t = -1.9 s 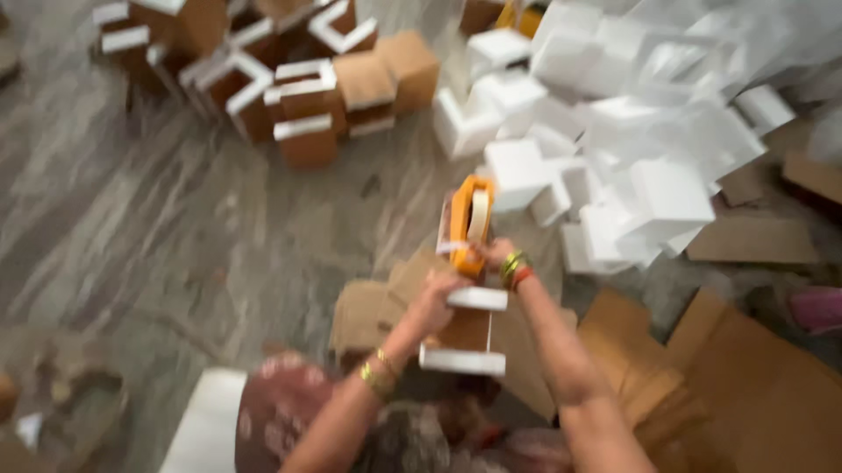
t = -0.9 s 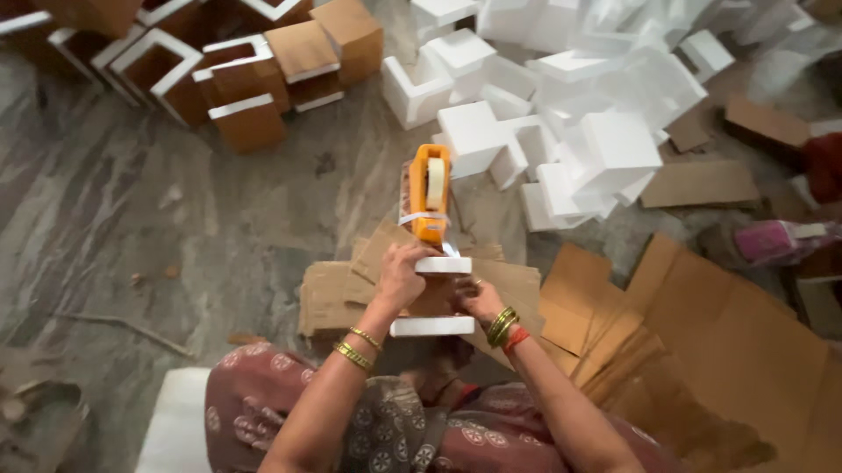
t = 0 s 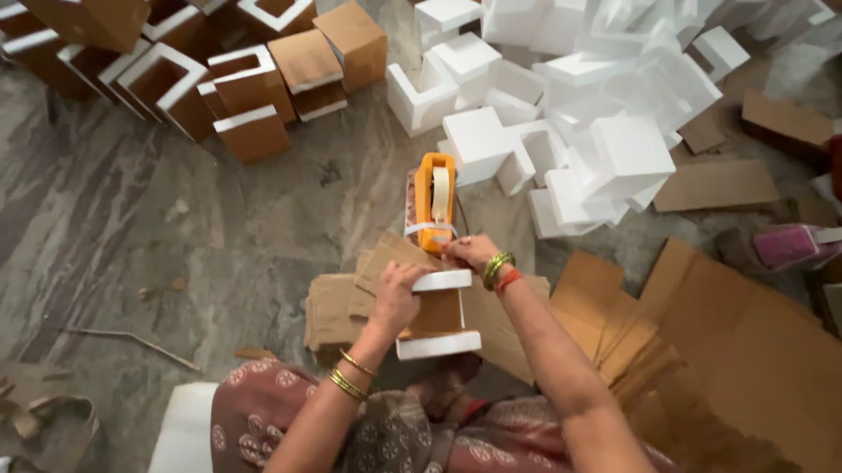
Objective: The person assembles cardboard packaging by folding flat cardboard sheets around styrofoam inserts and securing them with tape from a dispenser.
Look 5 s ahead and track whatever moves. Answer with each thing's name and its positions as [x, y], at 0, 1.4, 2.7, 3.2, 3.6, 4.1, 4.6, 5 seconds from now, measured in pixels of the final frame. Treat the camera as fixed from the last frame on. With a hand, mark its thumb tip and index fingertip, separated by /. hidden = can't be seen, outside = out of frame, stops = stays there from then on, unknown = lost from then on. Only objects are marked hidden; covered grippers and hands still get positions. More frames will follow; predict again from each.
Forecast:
cardboard-wrapped foam insert: [438, 313] [440, 319] [453, 327] [455, 329] [453, 333] [451, 338] [457, 345] [459, 346]
left hand: [414, 289]/[434, 271] [412, 300]/[435, 276] [428, 306]/[441, 282] [442, 319]/[442, 287] [437, 310]/[439, 291] [434, 311]/[434, 293] [421, 300]/[423, 281] [431, 312]/[440, 295]
right hand: [445, 244]/[445, 254] [438, 273]/[446, 275] [444, 322]/[448, 325] [450, 319]/[447, 302] [464, 257]/[466, 262] [438, 250]/[441, 257] [436, 289]/[460, 282] [452, 263]/[463, 255]

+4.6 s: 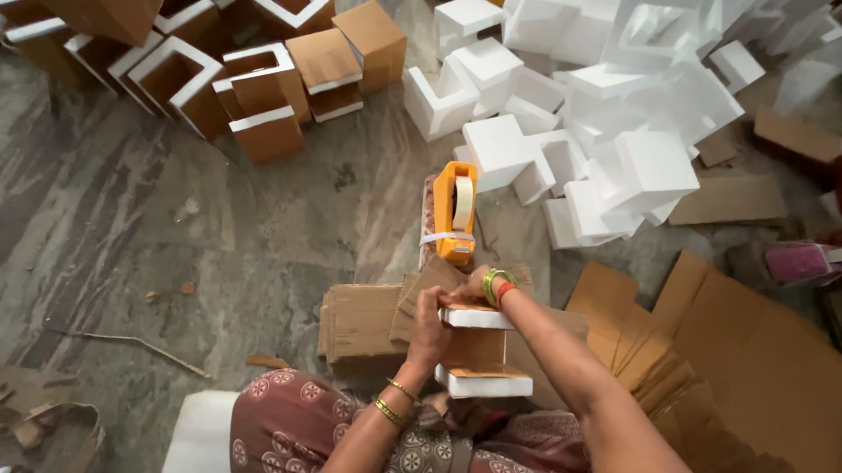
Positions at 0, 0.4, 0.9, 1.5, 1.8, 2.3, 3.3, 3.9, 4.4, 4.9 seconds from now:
cardboard-wrapped foam insert: [479, 351] [481, 338] [476, 286] [469, 299] [480, 321] [481, 322] [479, 323] [476, 324] [476, 333] [486, 339]
left hand: [445, 308]/[448, 289] [454, 319]/[463, 302] [448, 305]/[421, 284] [465, 314]/[458, 297] [472, 323]/[469, 298] [467, 320]/[463, 293] [471, 318]/[470, 293] [471, 325]/[473, 301] [465, 326]/[460, 301] [464, 323]/[461, 297]
right hand: [452, 293]/[475, 285] [470, 268]/[480, 259] [526, 306]/[513, 280] [535, 278]/[530, 270] [467, 224]/[470, 231] [487, 266]/[483, 269] [481, 340]/[479, 332] [459, 353]/[454, 341] [469, 244]/[466, 257] [457, 255]/[463, 263]

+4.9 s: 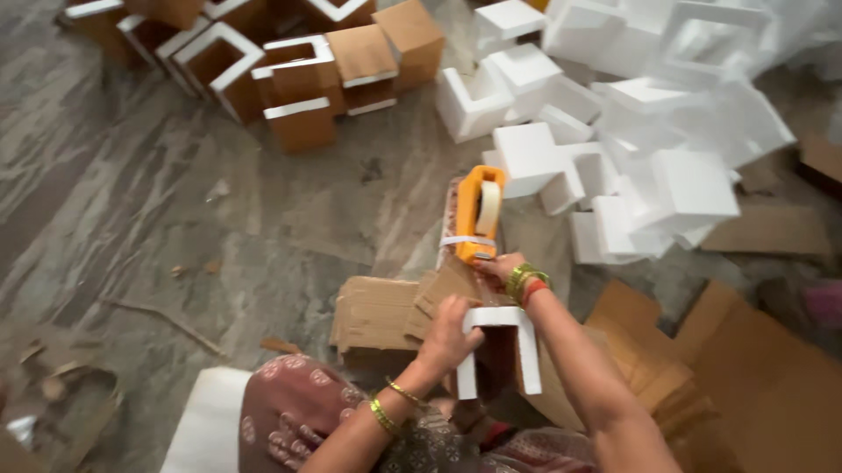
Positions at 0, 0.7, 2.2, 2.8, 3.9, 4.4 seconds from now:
cardboard-wrapped foam insert: [497, 351] [477, 338] [317, 15] stops
stack of tan cardboard strips: [414, 313] [414, 313] [414, 313] [495, 333] [445, 323] [399, 313]
left hand: [477, 329]/[477, 304] [473, 402]/[473, 384] [383, 321]/[352, 289] [459, 331]/[439, 274] [437, 382]/[441, 372] [407, 370]/[404, 368]
right hand: [476, 263]/[481, 272] [463, 329]/[478, 319] [553, 371]/[543, 353] [565, 368]/[596, 370] [528, 309]/[532, 298] [481, 313]/[486, 299]

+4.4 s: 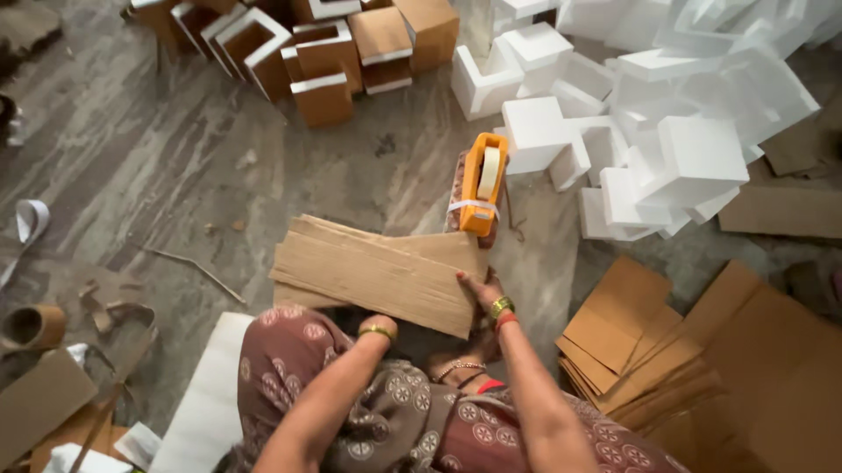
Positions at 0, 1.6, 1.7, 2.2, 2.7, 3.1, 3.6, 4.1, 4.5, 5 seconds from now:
stack of tan cardboard strips: [382, 276] [385, 289] [387, 287] [364, 264] [316, 245] stops
bundle of creased brown cardboard sheets: [704, 423] [704, 423] [704, 423] [704, 423] [704, 423] [704, 423] [696, 458] outside [703, 467] [584, 253]
left hand: [393, 331]/[392, 331] [312, 276]/[261, 240] [311, 272]/[262, 239] [290, 262]/[233, 238] [410, 360]/[404, 350] [398, 382]/[396, 377] [622, 353]/[614, 337] [697, 417]/[660, 371] [685, 422]/[671, 388] [541, 275]/[543, 275]
right hand: [457, 272]/[467, 263] [417, 205]/[423, 189] [449, 236]/[466, 230] [414, 267]/[437, 247] [608, 251]/[620, 226] [685, 377]/[719, 371] outside outside [742, 463]/[720, 452] [617, 218]/[622, 199]

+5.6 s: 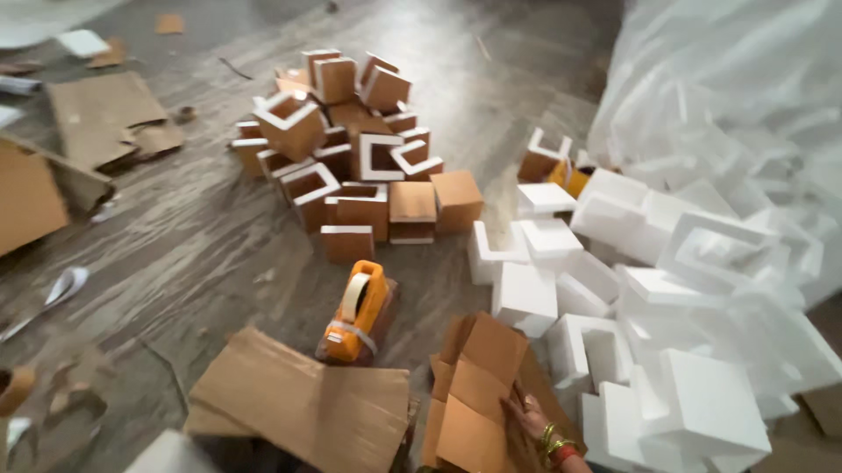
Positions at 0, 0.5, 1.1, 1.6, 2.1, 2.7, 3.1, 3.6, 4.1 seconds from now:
stack of tan cardboard strips: [303, 401] [303, 401] [303, 401] [303, 401] [258, 273] [284, 286] [309, 287] stops
bundle of creased brown cardboard sheets: [484, 394] [507, 371] [486, 303] [505, 302] stops
left hand: [450, 398]/[459, 387] outside/[431, 451] [396, 469]/[406, 454] [170, 383]/[182, 357] [161, 421]/[161, 394] [208, 349]/[208, 336] [143, 330]/[133, 311] [361, 374]/[377, 369] [400, 223]/[417, 214]
right hand: [502, 392]/[510, 368] [442, 362]/[437, 324] [457, 372]/[443, 352] [357, 368]/[343, 314] [292, 319]/[280, 260] [306, 334]/[296, 280] [352, 381]/[350, 349] [540, 319]/[539, 318] [451, 361]/[448, 373]

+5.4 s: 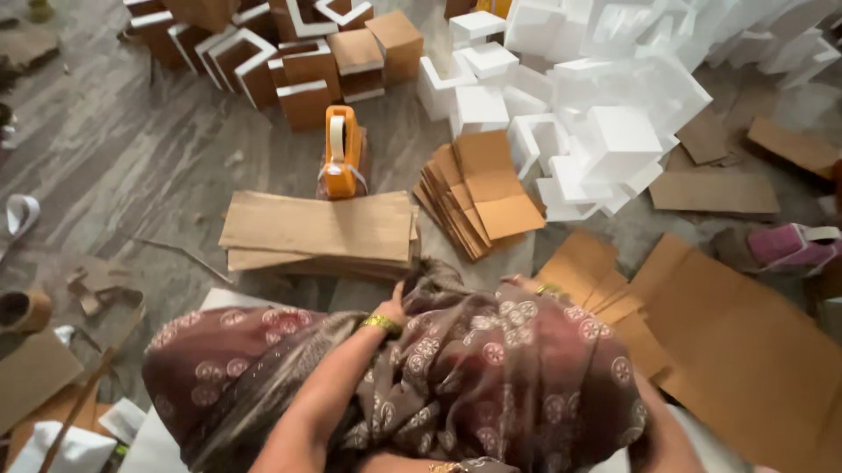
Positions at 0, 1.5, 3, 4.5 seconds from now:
white U-shaped foam insert: [618, 147] [618, 147] [361, 216] [335, 217]
single tan cardboard strip: [320, 225] [320, 225] [305, 234] [321, 235]
left hand: [412, 318]/[411, 277] [364, 336]/[363, 332] [263, 237]/[240, 221] [321, 230]/[283, 206]
right hand: [517, 291]/[513, 279] [594, 160]/[624, 129] [372, 209]/[381, 183] [388, 195]/[388, 208]

